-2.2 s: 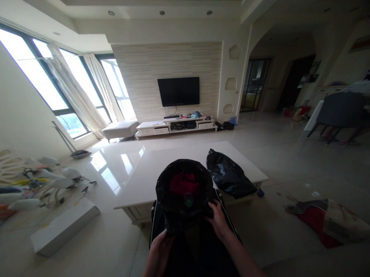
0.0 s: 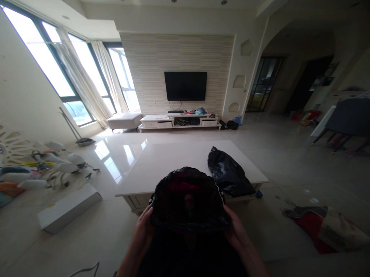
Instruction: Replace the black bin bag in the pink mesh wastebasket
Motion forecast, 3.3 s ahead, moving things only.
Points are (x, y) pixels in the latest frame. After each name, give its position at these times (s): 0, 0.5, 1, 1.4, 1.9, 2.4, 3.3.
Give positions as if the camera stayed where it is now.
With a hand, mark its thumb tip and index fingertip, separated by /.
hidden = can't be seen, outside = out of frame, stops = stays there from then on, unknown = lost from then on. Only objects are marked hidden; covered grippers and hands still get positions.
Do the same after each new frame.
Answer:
black bin bag with red drawstrings: (188, 201) (191, 201) (191, 210) (195, 212) (197, 214) (191, 212) (194, 221)
left hand: (156, 208)/(155, 202) (152, 210)/(150, 207) (153, 215)/(150, 216) (166, 226)/(161, 229) (164, 229)/(155, 234) (133, 218)/(126, 216) (137, 225)/(136, 221)
right hand: (222, 206)/(220, 204) (242, 207)/(241, 201) (233, 210)/(233, 208) (228, 213)/(227, 215) (237, 212)/(237, 217) (255, 212)/(255, 211) (257, 215)/(257, 214)

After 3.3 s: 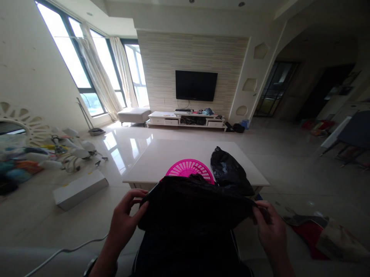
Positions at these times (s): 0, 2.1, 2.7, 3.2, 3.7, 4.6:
black bin bag with red drawstrings: (195, 205) (184, 216) (189, 216) (193, 221) (193, 215) (186, 207)
left hand: (147, 201)/(146, 199) (137, 197)/(134, 198) (147, 203)/(138, 186) (167, 223)/(166, 211) (154, 195)/(153, 190) (145, 199)/(140, 194)
right hand: (253, 206)/(253, 207) (226, 219)/(224, 214) (241, 205)/(241, 205) (244, 204)/(243, 204) (240, 196)/(240, 196) (228, 201)/(237, 206)

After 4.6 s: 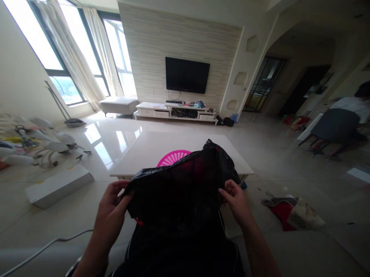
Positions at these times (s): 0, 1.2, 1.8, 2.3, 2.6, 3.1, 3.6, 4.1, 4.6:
black bin bag with red drawstrings: (179, 194) (180, 189) (177, 186) (178, 189) (180, 186) (175, 174) (173, 177) (177, 173) (178, 171)
left hand: (136, 188)/(130, 184) (135, 192)/(121, 178) (128, 190)/(115, 181) (123, 195)/(106, 191) (112, 189)/(91, 188) (146, 142)/(131, 136) (163, 130)/(153, 125) (142, 114)/(129, 114) (147, 112)/(132, 107)
right hand: (218, 187)/(226, 191) (225, 162)/(227, 158) (229, 161)/(232, 156) (226, 182)/(220, 176) (240, 189)/(235, 186) (217, 136)/(220, 129) (205, 119)/(210, 98) (200, 133)/(203, 123) (204, 128)/(205, 125)

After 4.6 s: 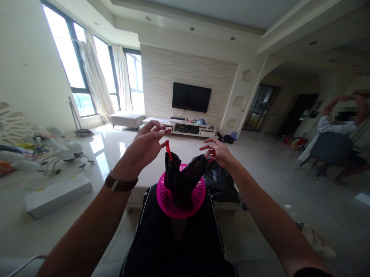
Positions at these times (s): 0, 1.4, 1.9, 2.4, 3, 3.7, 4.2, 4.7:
pink mesh wastebasket: (181, 197) (177, 162) (184, 168) stops
black bin bag with red drawstrings: (183, 179) (185, 168) (186, 163) (189, 157) (185, 147) stops
left hand: (167, 134)/(157, 130) (175, 168)/(173, 171) (175, 172)/(174, 175) (176, 170)/(171, 165) (163, 129)/(161, 127) (163, 129)/(160, 124) (170, 120)/(168, 119) (178, 119)/(177, 118)
right hand: (205, 145)/(206, 143) (199, 132)/(198, 131) (201, 132)/(200, 132) (206, 130)/(207, 130) (210, 115)/(209, 114) (212, 143)/(210, 141) (209, 145)/(208, 145) (201, 122)/(202, 122)

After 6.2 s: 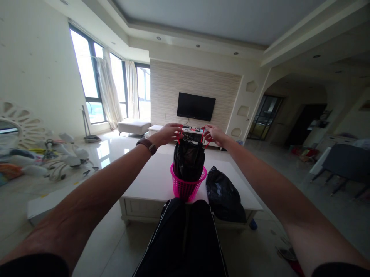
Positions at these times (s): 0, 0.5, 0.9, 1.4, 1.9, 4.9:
black bin bag with red drawstrings: (189, 160) (189, 161) (188, 160) (188, 161) (188, 158) (192, 135)
right hand: (204, 128)/(202, 129) (205, 149)/(202, 134) (207, 148)/(209, 145) (211, 163)/(209, 155) (205, 142)/(208, 137) unknown

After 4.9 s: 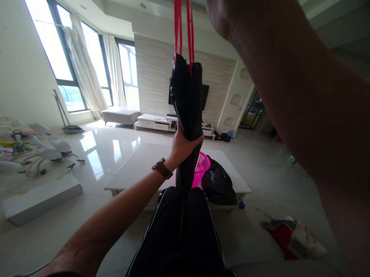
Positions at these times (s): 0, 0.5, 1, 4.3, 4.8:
black bin bag with red drawstrings: (187, 123) (155, 153) (161, 164) hidden (139, 181)
left hand: (201, 138)/(186, 122) (150, 132)/(147, 133) (153, 178)/(157, 175) unknown

